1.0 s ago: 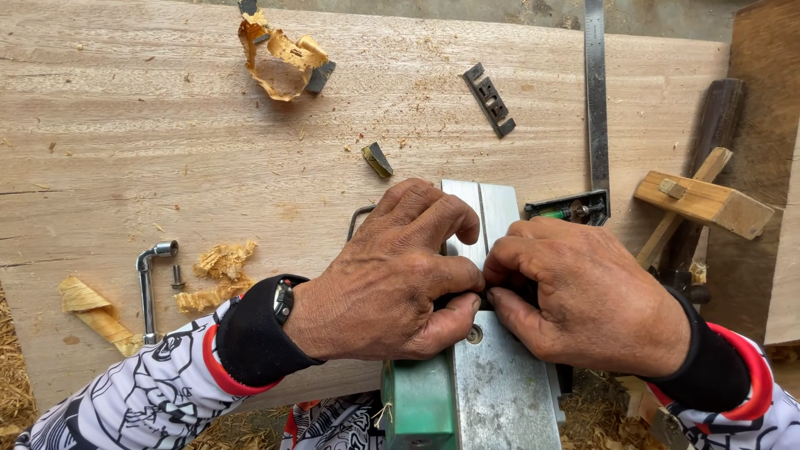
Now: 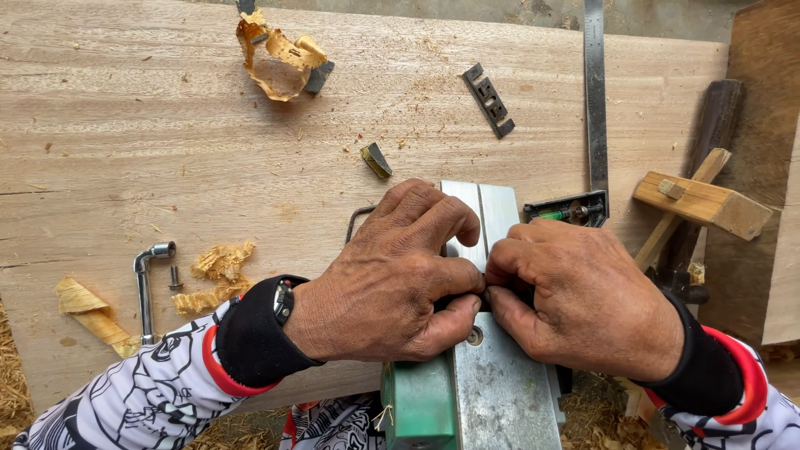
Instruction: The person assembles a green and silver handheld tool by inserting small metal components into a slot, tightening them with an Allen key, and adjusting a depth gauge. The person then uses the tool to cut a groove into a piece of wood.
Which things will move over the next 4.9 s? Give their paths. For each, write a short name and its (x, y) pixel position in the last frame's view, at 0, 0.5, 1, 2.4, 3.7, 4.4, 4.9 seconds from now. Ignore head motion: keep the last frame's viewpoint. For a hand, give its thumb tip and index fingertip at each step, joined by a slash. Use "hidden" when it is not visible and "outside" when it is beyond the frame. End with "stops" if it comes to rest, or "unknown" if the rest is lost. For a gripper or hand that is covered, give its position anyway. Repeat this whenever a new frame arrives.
left hand: (465, 312)/(458, 297) (463, 311)/(451, 297) (463, 310)/(457, 298) (428, 341)/(433, 284) (437, 297)/(443, 243) (401, 410)/(382, 303) (336, 375)/(340, 334)
right hand: (494, 300)/(498, 283) (495, 297)/(499, 284) (531, 307)/(530, 290) (462, 298)/(463, 280) (555, 274)/(534, 225) (591, 297)/(547, 244) (562, 300)/(512, 250)

